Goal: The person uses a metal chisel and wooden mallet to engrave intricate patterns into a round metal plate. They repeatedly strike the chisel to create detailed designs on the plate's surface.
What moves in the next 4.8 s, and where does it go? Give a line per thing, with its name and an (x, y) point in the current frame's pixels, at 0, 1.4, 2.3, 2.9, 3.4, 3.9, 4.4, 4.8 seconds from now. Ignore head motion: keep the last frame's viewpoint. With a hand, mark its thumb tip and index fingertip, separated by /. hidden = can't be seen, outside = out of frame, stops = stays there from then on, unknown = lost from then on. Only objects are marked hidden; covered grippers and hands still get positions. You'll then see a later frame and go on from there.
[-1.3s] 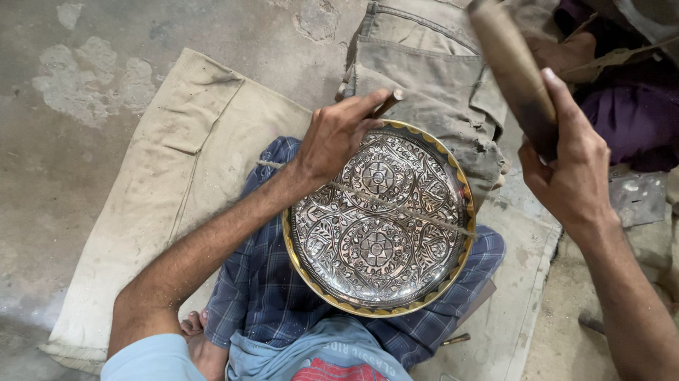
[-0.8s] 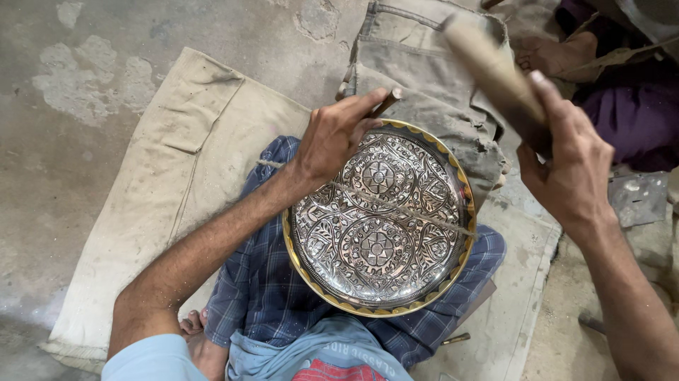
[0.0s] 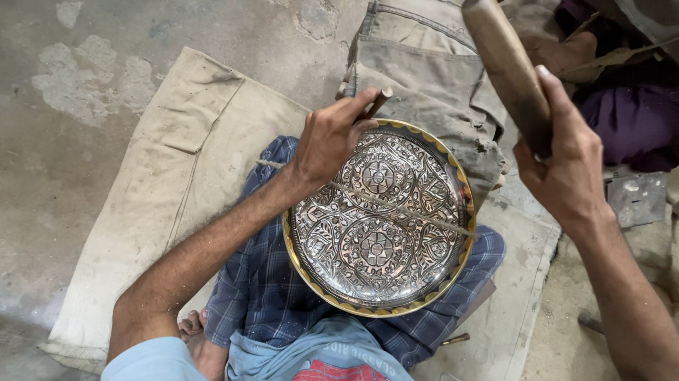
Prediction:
metal chisel: (375, 107) (281, 188) (456, 139) (452, 137) (450, 132) stops
wooden mallet stick: (516, 80) (482, 184) (551, 177) (544, 167) (543, 164) (542, 162) (552, 158) (566, 147)
left hand: (373, 121)/(375, 91) (310, 182)/(297, 180) (448, 145)/(475, 123) (440, 147)/(467, 126) (442, 145)/(464, 125) (441, 142)/(464, 125) (440, 141)/(463, 122) (437, 138)/(461, 119)
right hand: (528, 138)/(551, 76) (479, 234)/(489, 203) (538, 225)/(575, 191) (568, 208)/(587, 177) (580, 195)/(574, 165) (577, 193)/(575, 159) (583, 194)/(582, 155) (589, 191)/(612, 148)

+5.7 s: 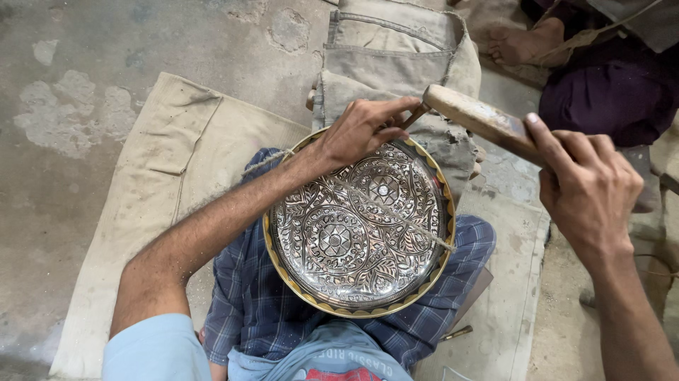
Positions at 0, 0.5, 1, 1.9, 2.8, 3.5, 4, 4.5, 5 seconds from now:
metal chisel: (411, 120) (409, 119) (406, 118) (404, 114) (401, 115) (397, 111) (394, 110) stops
wooden mallet stick: (509, 131) (506, 131) (506, 129) (524, 106) (502, 124) (504, 117) (502, 112) (519, 95) (519, 90)
left hand: (404, 132)/(421, 104) (403, 132)/(418, 101) (401, 130)/(415, 100) (398, 128)/(412, 99) (397, 126)/(408, 99) (394, 128)/(404, 97) stops
right hand: (547, 154)/(534, 124) (545, 153)/(529, 121) (543, 151)/(527, 118) (548, 150)/(561, 99) (540, 141)/(524, 109) (538, 151)/(529, 108) (538, 150)/(530, 103) (536, 153)/(548, 98) (538, 152)/(550, 91)

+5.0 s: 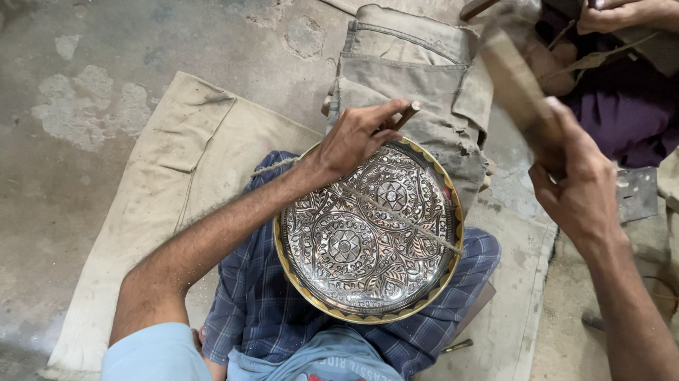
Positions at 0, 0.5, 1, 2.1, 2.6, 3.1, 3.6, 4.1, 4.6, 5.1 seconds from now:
metal chisel: (402, 120) (400, 121) (397, 120) (393, 119) (393, 119) (391, 119) (389, 118) stops
wooden mallet stick: (527, 106) (532, 104) (528, 106) (495, 121) (510, 109) (506, 111) (512, 97) (516, 95) (519, 93) (505, 100)
left hand: (400, 138)/(410, 105) (397, 137)/(407, 106) (395, 132)/(405, 104) (392, 133)/(401, 104) (392, 133)/(399, 100) (390, 134)/(397, 102) (388, 132)/(396, 101) (387, 129)/(393, 103) stops
right hand: (545, 167)/(558, 108) (540, 161)/(561, 108) (539, 159)/(560, 105) (531, 154)/(520, 114) (536, 151)/(539, 115) (532, 157)/(536, 107) (538, 158)/(547, 101) (529, 156)/(547, 96) (533, 144)/(550, 87) (536, 141)/(541, 90)

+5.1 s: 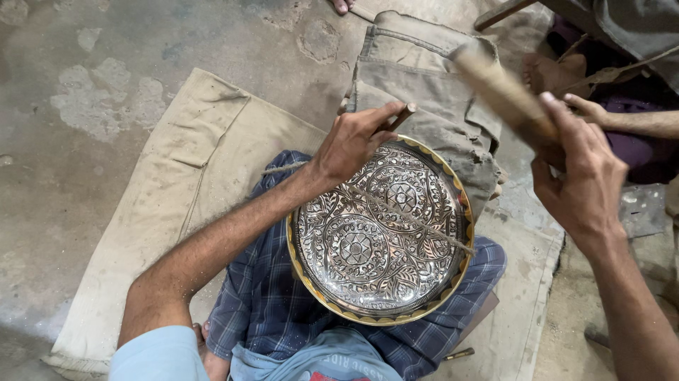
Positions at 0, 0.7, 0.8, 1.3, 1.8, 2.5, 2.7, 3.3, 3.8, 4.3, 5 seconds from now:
metal chisel: (397, 122) (393, 121) (394, 124) (394, 123) (391, 123) (390, 123) (387, 120) (385, 119) (383, 120) (382, 120) (377, 121)
wooden mallet stick: (518, 110) (495, 127) (504, 114) (497, 122) (494, 126) (495, 116) (513, 98) (486, 128) (499, 104) (510, 96) (483, 126)
left hand: (393, 133)/(402, 110) (394, 137)/(399, 105) (392, 137)/(400, 107) (393, 136)/(400, 106) (391, 135)/(397, 105) (387, 134)/(396, 105) (386, 134)/(394, 103) (385, 134)/(390, 103) (385, 133)/(389, 103) (381, 133)/(386, 107) (378, 133)/(384, 106)
right hand: (547, 152)/(555, 101) (542, 150)/(518, 112) (536, 148)/(541, 97) (541, 154)/(529, 109) (541, 152)/(523, 115) (530, 157)/(519, 103) (529, 158)/(548, 99) (518, 146)/(499, 111) (526, 159)/(533, 102) (527, 153)/(546, 95) (525, 149)/(504, 108)

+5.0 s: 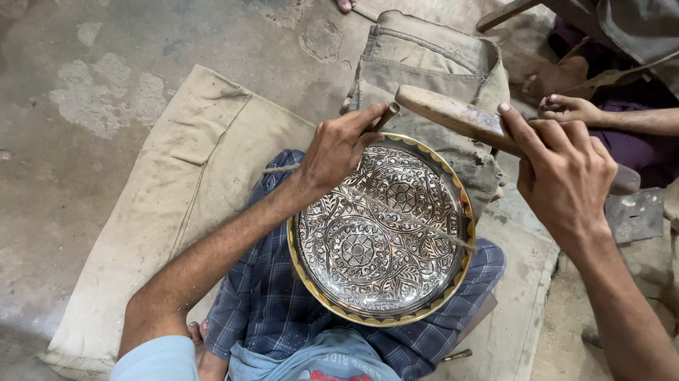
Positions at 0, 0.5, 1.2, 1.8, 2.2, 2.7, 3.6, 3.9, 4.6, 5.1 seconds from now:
metal chisel: (382, 121) (381, 119) (379, 122) (379, 121) (368, 125) (297, 250) (295, 144) (300, 152) (256, 202) (376, 122)
wooden mallet stick: (488, 128) (486, 128) (499, 101) (501, 100) (480, 134) (474, 155) (489, 229) (484, 254) (496, 204) (542, 226)
thin twine rope: (388, 207) (388, 207) (388, 207) (388, 207) (388, 207) (388, 207) (390, 213) (388, 209) (370, 239) (385, 233)
left hand: (382, 133)/(389, 106) (380, 135)/(384, 104) (376, 134)/(382, 107) (374, 134)/(380, 106) (371, 130)/(373, 106) (330, 251)/(310, 234) (308, 166)/(300, 132) (294, 174)/(319, 138) (248, 230)/(261, 199) (373, 143)/(381, 114)
right hand: (530, 152)/(510, 110) (525, 146)/(506, 114) (528, 154)/(538, 98) (526, 160)/(536, 96) (524, 161)/(505, 120) (472, 207)/(488, 179) (474, 271)/(484, 234) (477, 296)/(467, 265) (472, 239)/(483, 209) (511, 258)/(526, 232)

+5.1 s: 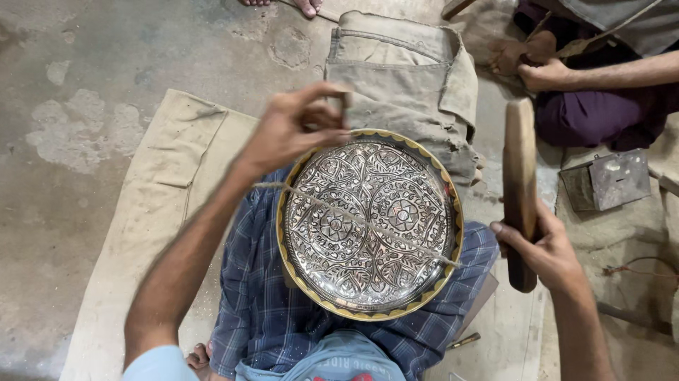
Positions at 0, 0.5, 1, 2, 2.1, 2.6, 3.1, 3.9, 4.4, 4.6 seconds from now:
metal chisel: (344, 114) (426, 128) (425, 133) (423, 129) stops
wooden mallet stick: (520, 194) (526, 162) (516, 152) (540, 131) (515, 149) (520, 143) (518, 142) (518, 138) (515, 138) (535, 121)
left hand: (344, 134)/(348, 106) (418, 140)/(436, 115) (415, 142)/(435, 121) (413, 141)/(432, 116) (412, 142)/(432, 117) (412, 140)/(433, 118) (412, 141)/(433, 114) (411, 140)/(431, 119) stops
right hand: (494, 228)/(506, 201) (512, 214)/(538, 179) (532, 196)/(550, 157) (557, 175)/(578, 126) (551, 187)/(542, 146) (563, 176)/(552, 135) (560, 179)/(551, 141) (559, 181)/(555, 137) (566, 164)/(540, 131) (561, 169)/(574, 114)

